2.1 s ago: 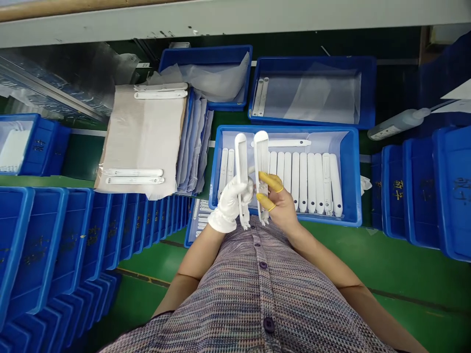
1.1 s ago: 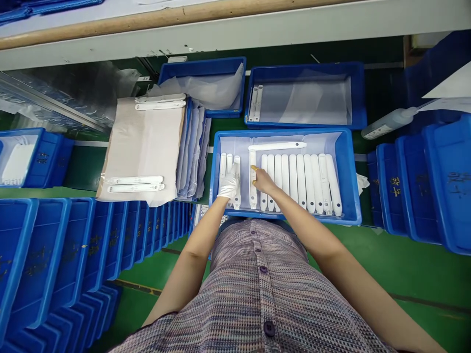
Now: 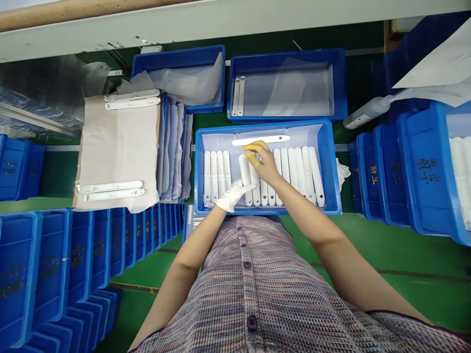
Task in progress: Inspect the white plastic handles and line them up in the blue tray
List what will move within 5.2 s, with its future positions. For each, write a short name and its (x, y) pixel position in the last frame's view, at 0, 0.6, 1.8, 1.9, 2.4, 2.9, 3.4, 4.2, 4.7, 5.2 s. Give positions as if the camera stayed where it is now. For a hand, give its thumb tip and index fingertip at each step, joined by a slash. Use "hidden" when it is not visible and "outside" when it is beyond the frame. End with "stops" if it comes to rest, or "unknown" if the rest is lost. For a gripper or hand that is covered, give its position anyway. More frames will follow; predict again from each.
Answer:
white plastic handle: (246, 179) (232, 172) (226, 191) (226, 190) (222, 189) (226, 186) (233, 181) stops
white plastic handle: (255, 179) (262, 176) (239, 191) (236, 193) (233, 192) (238, 187) (259, 187) (255, 195) (241, 182) (240, 181)
left hand: (253, 184)/(252, 176) (231, 172)/(239, 165) (221, 182)/(230, 177) (222, 182)/(228, 177) (227, 195)/(236, 182) (228, 184)/(242, 179) (239, 174)/(232, 163) (239, 169)/(242, 161) (237, 186)/(236, 172) (241, 195)/(243, 176)
right hand: (248, 152)/(245, 146) (264, 171)/(254, 165) (247, 186)/(244, 175) (243, 191)/(242, 175) (236, 202)/(236, 185) (244, 196)/(241, 182) (259, 190)/(257, 171) (262, 202)/(251, 189) (241, 183)/(240, 175) (258, 166)/(256, 162)

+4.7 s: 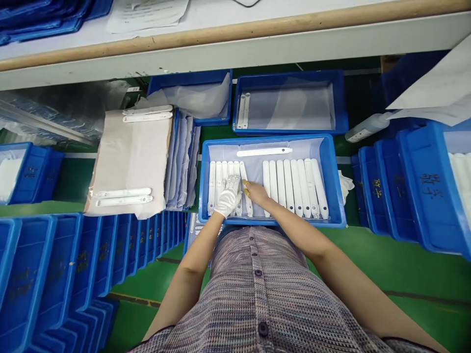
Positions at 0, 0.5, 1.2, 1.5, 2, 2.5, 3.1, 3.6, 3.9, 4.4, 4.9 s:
white plastic handle: (266, 185) (266, 185) (269, 188) (266, 181) (306, 184) (302, 190) (307, 195) (318, 198) (314, 197) (315, 202) (321, 213)
white plastic handle: (274, 186) (274, 186) (279, 190) (295, 181) (318, 173) (327, 174) (325, 181) (331, 171) (330, 181) stops
left hand: (242, 193)/(240, 179) (246, 201)/(247, 182) (281, 205)/(277, 201) (272, 185)/(270, 181) (295, 209)/(287, 186) (281, 191)/(286, 185) (299, 210)/(287, 189) (293, 216)/(295, 194) (299, 217)/(293, 199) (299, 213)/(295, 202) (306, 216)/(298, 211)
right hand: (246, 190)/(244, 182) (261, 172)/(259, 169) (269, 179)/(269, 170) (287, 179)/(281, 177) (303, 172)/(301, 168) (311, 175)/(304, 169) (311, 180)/(309, 167) (312, 181)/(311, 167) (315, 180)/(311, 166) (320, 179)/(312, 175) (325, 177)/(306, 176)

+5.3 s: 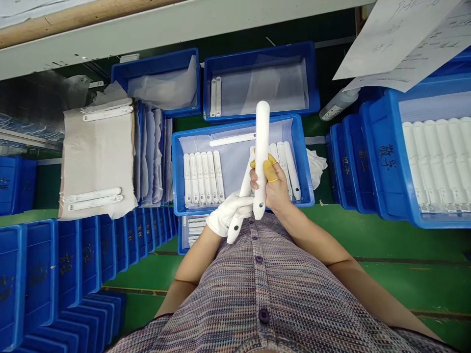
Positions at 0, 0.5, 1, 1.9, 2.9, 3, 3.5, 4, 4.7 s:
white plastic handle: (242, 196) (243, 198) (238, 189) (242, 186) (227, 185) (228, 185) (227, 184) (228, 187) (230, 183)
white plastic handle: (261, 160) (259, 159) (263, 160) (264, 158) (249, 183) (250, 181) stops
left hand: (256, 198)/(258, 189) (255, 197)/(253, 194) (242, 180)/(249, 192) (253, 202)/(253, 185) (230, 185)/(233, 169) (228, 186)/(235, 171) (222, 178)/(234, 168) (220, 174)/(237, 167) (223, 174)/(237, 165)
right hand: (265, 159)/(257, 160) (262, 159)/(256, 160) (266, 157)/(263, 155) (263, 165)/(266, 156) (252, 182)/(246, 175) (254, 184)/(249, 174) (254, 185)/(250, 177) (254, 175)/(246, 176) (253, 180)/(251, 171)

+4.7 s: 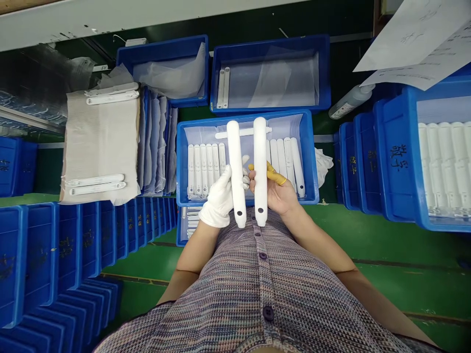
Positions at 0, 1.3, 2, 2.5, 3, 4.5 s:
white plastic handle: (237, 174) (227, 168) (219, 179) (214, 173) (227, 165) (223, 248)
white plastic handle: (261, 172) (257, 162) (232, 170) (227, 167) stops
left hand: (230, 165)/(245, 156) (231, 158)/(235, 154) (219, 168)/(218, 160) (220, 175)/(214, 159) (231, 164)/(225, 148) (244, 204)/(261, 180)
right hand: (262, 171)/(260, 163) (256, 173)/(252, 154) (232, 170)/(231, 161) (202, 138)/(209, 143) (254, 146)/(255, 143) (268, 204)/(263, 204)

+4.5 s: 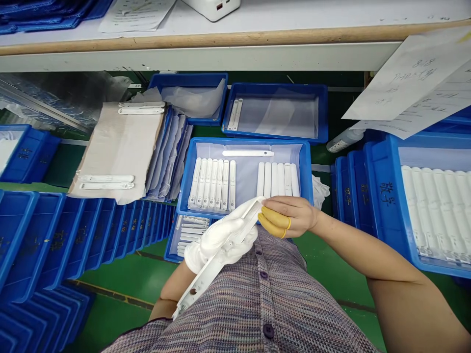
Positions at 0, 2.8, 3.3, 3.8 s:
white plastic handle: (219, 257) (213, 250) (217, 183) (240, 182)
right hand: (265, 221)/(261, 221) (254, 211)/(251, 215) (269, 170)/(267, 160) (262, 162)/(259, 160)

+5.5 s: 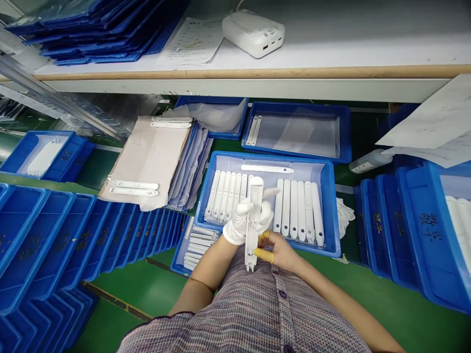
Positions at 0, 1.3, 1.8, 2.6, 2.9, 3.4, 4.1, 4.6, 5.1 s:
white plastic handle: (252, 224) hidden (233, 252) (226, 252) stops
small metal trimming knife: hidden outside (269, 197) (258, 205) stops
right hand: (250, 253)/(254, 249) outside (278, 213)/(266, 199) (267, 214)/(258, 199) stops

